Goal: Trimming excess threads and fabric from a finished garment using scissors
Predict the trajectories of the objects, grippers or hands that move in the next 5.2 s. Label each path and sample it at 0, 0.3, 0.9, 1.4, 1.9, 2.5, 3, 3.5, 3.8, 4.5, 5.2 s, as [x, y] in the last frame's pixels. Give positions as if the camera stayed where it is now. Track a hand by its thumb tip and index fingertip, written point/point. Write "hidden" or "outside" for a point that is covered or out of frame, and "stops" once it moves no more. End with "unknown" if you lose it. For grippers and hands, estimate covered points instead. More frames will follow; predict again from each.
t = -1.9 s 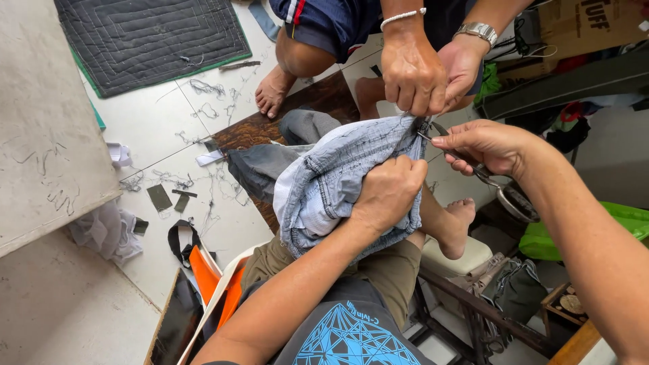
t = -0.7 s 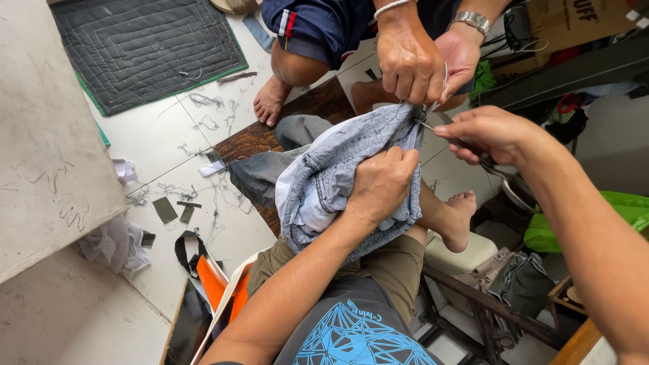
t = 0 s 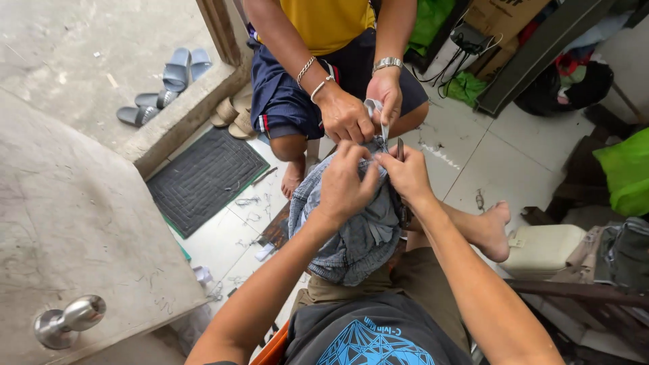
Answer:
dark grey shorts with white mesh lining: [350, 223] [349, 229] [341, 209] [340, 252] [348, 240] [340, 255] [336, 259] [336, 259] [328, 251] [327, 247] [327, 245]
large metal tailor's scissors: [400, 154] [408, 166] [385, 159] [401, 254] [441, 246] [414, 247] [411, 254] [405, 263] [397, 266] [404, 264] [436, 289]
left hand: [375, 164]/[369, 159] [379, 167]/[372, 154] [341, 158]/[334, 159] [368, 223]/[358, 182] [378, 252]/[381, 251] [366, 221]/[369, 224] [370, 228]/[367, 233] [356, 243]/[362, 250] [369, 255]/[361, 247] [349, 259]/[342, 269] [389, 228]/[393, 238]
right hand: [379, 154]/[384, 158] [385, 161]/[388, 167] [367, 154]/[370, 163] [371, 245]/[381, 249] [417, 224]/[405, 230] [384, 237]/[380, 237] [382, 241]/[381, 238] [373, 252]/[372, 246] [364, 254]/[361, 253] [356, 261]/[350, 264] [434, 251]/[420, 257]

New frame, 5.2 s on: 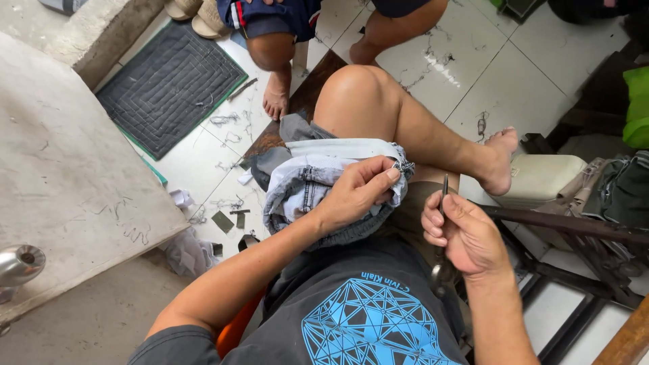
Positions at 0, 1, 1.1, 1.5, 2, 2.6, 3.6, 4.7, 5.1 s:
dark grey shorts with white mesh lining: [319, 188] [318, 187] [319, 186] [320, 186] [322, 188] [319, 199] [310, 198] [293, 192] [294, 188]
large metal tailor's scissors: [442, 238] [423, 236] [422, 234] [417, 239] [426, 248] [444, 197] [447, 219] [426, 262] [432, 226]
left hand: [399, 170]/[402, 183] [404, 179]/[403, 191] [402, 177]/[401, 189] [400, 182]/[399, 193] [401, 184]/[401, 192] [406, 188]/[394, 202] [378, 171]/[370, 197] [360, 185]/[354, 198] [360, 170]/[356, 188]
right hand: [446, 196]/[429, 202] [408, 186]/[407, 193] [406, 181]/[405, 189] [402, 183]/[403, 190] [416, 194]/[414, 204] [408, 181]/[404, 177] [448, 168]/[431, 171] [410, 214]/[399, 222] [403, 179]/[404, 191]

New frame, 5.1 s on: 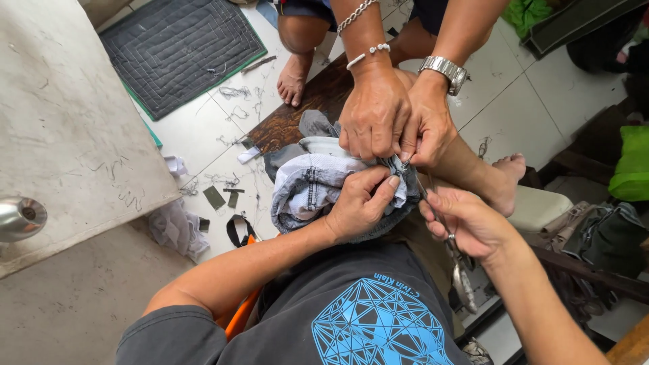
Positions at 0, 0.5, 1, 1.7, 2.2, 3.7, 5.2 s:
dark grey shorts with white mesh lining: [322, 182] [327, 175] [331, 173] [335, 172] [340, 170] stops
large metal tailor's scissors: [449, 243] [440, 221] [439, 221] [449, 226] [443, 217] [456, 220] [451, 217]
right hand: [428, 192]/[426, 204] [408, 177]/[409, 186] [402, 171]/[405, 179] [420, 182]/[420, 191] [407, 170]/[411, 179] [425, 174]/[427, 182] [409, 170]/[415, 179]

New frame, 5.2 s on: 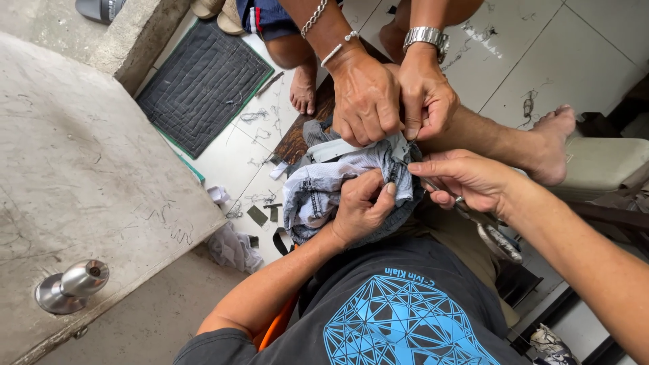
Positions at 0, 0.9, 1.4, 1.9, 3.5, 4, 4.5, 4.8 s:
dark grey shorts with white mesh lining: [337, 180] [342, 181] [361, 184] [348, 182] outside [378, 150] [395, 147] [395, 168]
large metal tailor's scissors: [464, 208] [474, 212] outside hidden hidden hidden hidden hidden
left hand: [393, 182]/[381, 198] [391, 186]/[378, 202] [378, 163]/[371, 170] [366, 150]/[364, 141] [85, 2]/outside [326, 211]/[320, 200] [419, 189]/[416, 167] [427, 111]/[422, 107]
right hand: [410, 167]/[419, 174] [427, 169]/[432, 179] [605, 209]/[607, 192] [624, 292]/[631, 267] outside [474, 197]/[452, 194] [470, 208]/[464, 183] [467, 203]/[465, 187]

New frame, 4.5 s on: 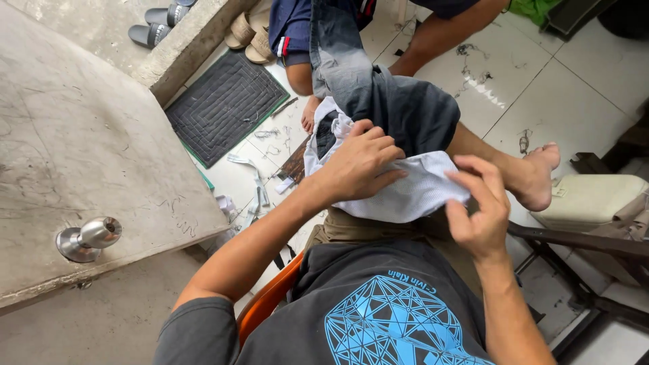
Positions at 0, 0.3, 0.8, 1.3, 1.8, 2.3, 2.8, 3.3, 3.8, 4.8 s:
dark grey shorts with white mesh lining: [385, 137] [382, 146] [409, 139] [407, 128] [403, 144] [387, 151] [387, 137] [379, 155] [384, 155] [470, 68]
left hand: [407, 176]/[403, 156] [405, 89]/[401, 84] [398, 105]/[390, 99] [346, 113]/[346, 106] [355, 85]/[338, 88] [378, 170]/[370, 155] [426, 168]/[428, 157] [369, 248]/[359, 231] [337, 120]/[343, 118] [245, 148]/[231, 155]
right hand: [451, 194]/[444, 168] [447, 187]/[445, 173] [489, 155]/[478, 157] [508, 134]/[510, 125] [482, 139]/[467, 153] [454, 154]/[447, 154] [443, 179]/[440, 166] [426, 252]/[420, 243] [400, 212]/[400, 201] [616, 52]/[624, 61]

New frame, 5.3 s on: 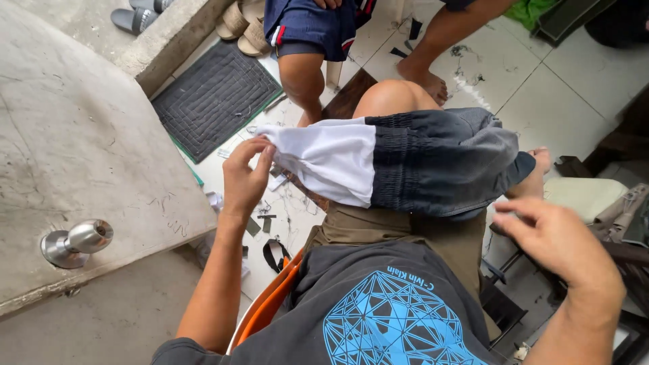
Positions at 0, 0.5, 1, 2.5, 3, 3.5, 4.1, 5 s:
dark grey shorts with white mesh lining: [406, 162] [446, 164] [557, 173] [595, 164] [617, 221] [604, 266] outside outside
left hand: [273, 152]/[276, 151] [421, 181]/[415, 180] [514, 207]/[560, 147] [548, 175]/[542, 181] [523, 153]/[514, 138] [491, 203]/[474, 194] outside outside
right hand: [495, 217]/[489, 203] [399, 140]/[393, 131] [628, 184]/[635, 169] outside outside outside outside outside

